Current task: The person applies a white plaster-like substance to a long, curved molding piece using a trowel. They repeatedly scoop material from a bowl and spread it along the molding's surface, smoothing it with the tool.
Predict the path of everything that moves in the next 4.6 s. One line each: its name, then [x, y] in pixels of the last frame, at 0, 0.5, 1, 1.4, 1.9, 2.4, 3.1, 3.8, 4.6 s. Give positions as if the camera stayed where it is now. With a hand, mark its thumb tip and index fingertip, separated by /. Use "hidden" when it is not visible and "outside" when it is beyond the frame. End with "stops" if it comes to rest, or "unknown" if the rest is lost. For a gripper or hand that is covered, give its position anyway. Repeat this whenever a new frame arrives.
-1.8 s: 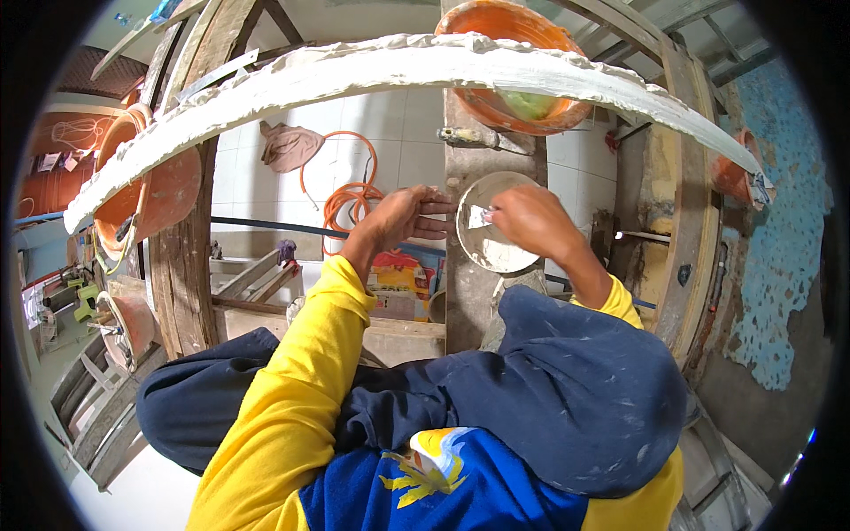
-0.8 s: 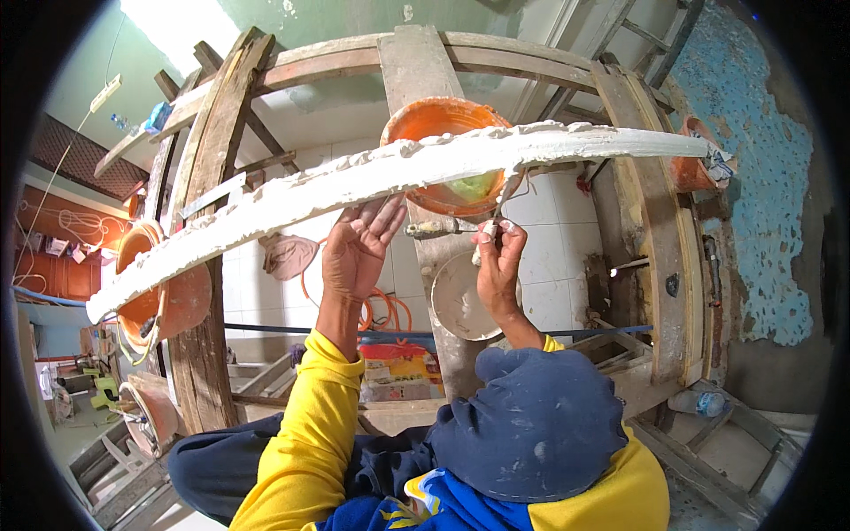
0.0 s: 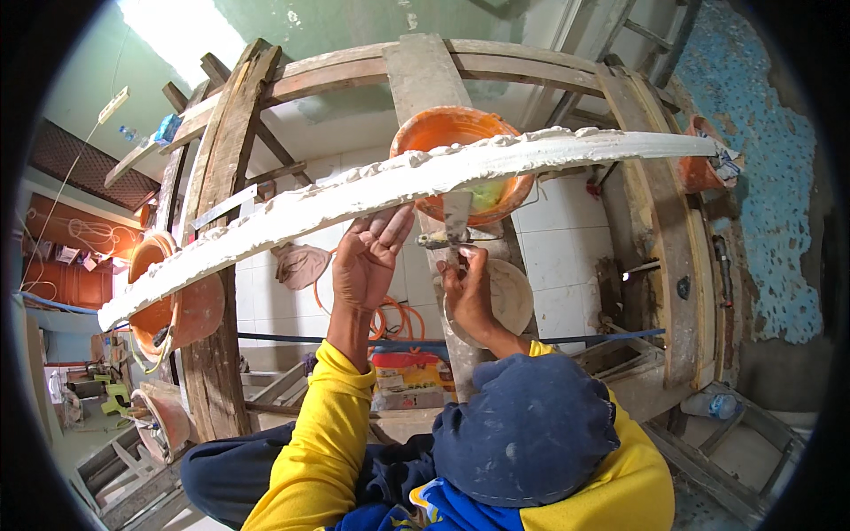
plaster-coated putty knife: [454, 236] [484, 260] [509, 325] [489, 324] [504, 345] [505, 245] [445, 242] [422, 256] [538, 190]
left hand: [363, 235]/[381, 200] [366, 232]/[385, 203] [395, 254]/[415, 258] [420, 282]/[437, 312] [417, 276]/[433, 303] [365, 245]/[371, 211] [345, 241]/[359, 206] [299, 249]/[352, 206] unknown
right hand: [442, 263]/[462, 249] [480, 297]/[491, 279] [524, 330]/[527, 328] [499, 327]/[499, 333] [517, 343]/[515, 348] [509, 275]/[506, 262] [446, 262]/[459, 247] [425, 276]/[436, 262] [549, 209]/[550, 205]

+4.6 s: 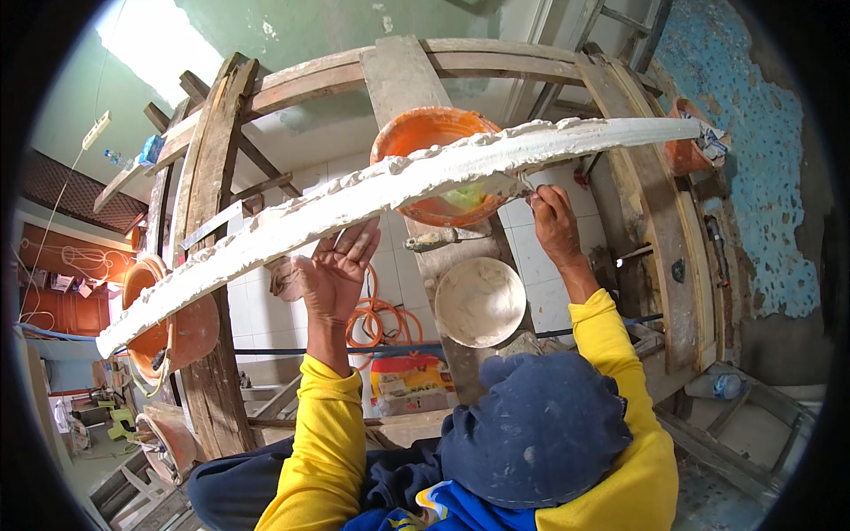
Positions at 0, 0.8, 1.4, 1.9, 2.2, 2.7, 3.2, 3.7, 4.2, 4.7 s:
plaster-coated putty knife: [523, 185] [598, 175] [592, 176] [564, 194] [578, 204] [581, 197] [590, 292] [520, 285] [631, 321] [721, 302]
white plastic plaster bowl: [479, 301] [479, 301] [479, 301] [479, 301] [479, 301] [479, 301] [480, 303] [475, 305] [546, 321] [706, 257]
right hand: [535, 203]/[536, 199] [606, 186]/[611, 184] [577, 186]/[593, 182] [550, 202]/[567, 198] [572, 215]/[579, 209] [583, 213]/[579, 208] [596, 304]/[584, 296] [526, 295]/[516, 300] [629, 347]/[623, 344] [727, 323]/[721, 315]

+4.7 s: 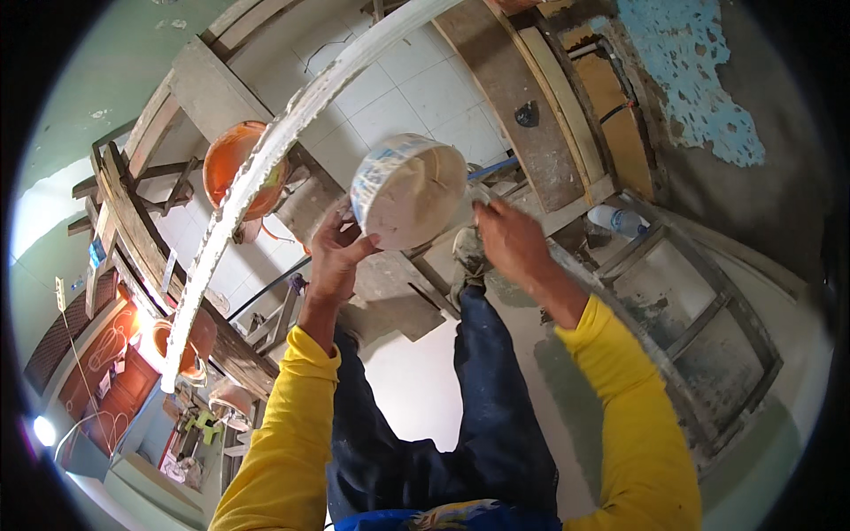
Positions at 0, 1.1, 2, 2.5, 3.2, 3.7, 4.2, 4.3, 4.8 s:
plaster-coated putty knife: [478, 202] [495, 125] [521, 37] [475, 31] [331, 54] [361, 35] [374, 13] [370, 17] [351, 40]
white plastic plaster bowl: [408, 192] [452, 84] [508, 67] stops
left hand: [379, 238]/[365, 197] [417, 122]/[419, 114] [418, 61]/[400, 59] [376, 47]/[363, 52] [381, 53]/[366, 51] stops
right hand: [484, 224]/[482, 213] [515, 134]/[511, 143] [532, 41]/[528, 45] [469, 22]/[466, 27] [368, 38]/[351, 53] [396, 32]/[369, 34] [392, 19]/[371, 20] [394, 28]/[371, 27] [355, 39]/[343, 33]

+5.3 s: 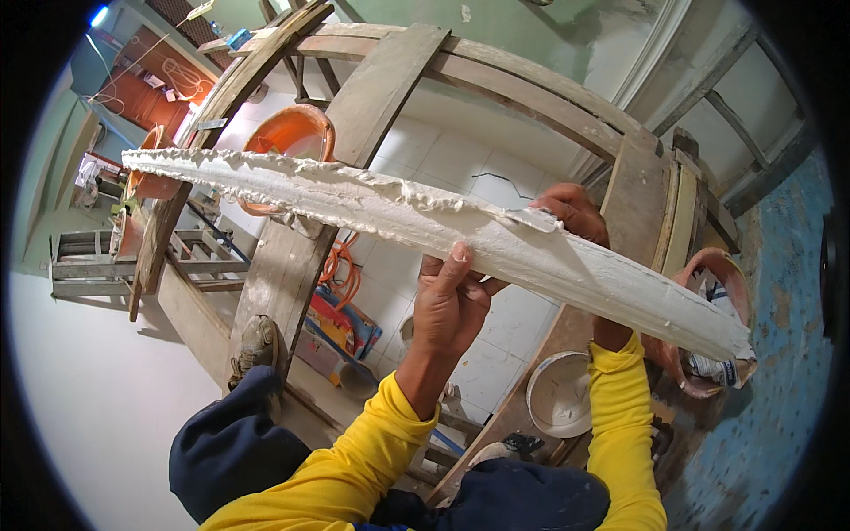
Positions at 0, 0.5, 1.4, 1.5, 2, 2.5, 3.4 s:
plaster-coated putty knife: [538, 215] [507, 202] [568, 299] [573, 308] [610, 408] [575, 394] [559, 443]
white plastic plaster bowl: [566, 394] [566, 394] [566, 394] [566, 394] [566, 394] [566, 394] [581, 408]
left hand: [458, 249]/[457, 216] [456, 251]/[456, 218] [451, 241]/[446, 211] [450, 237]/[444, 210] [454, 236]/[453, 216] [499, 323]/[498, 301] [539, 432]/[566, 399]
right hand: [536, 247]/[535, 205] [521, 216]/[520, 193] [576, 296]/[583, 256] [573, 331]/[581, 294] [620, 431]/[626, 418] [578, 418]/[579, 414] [563, 451]/[563, 447]

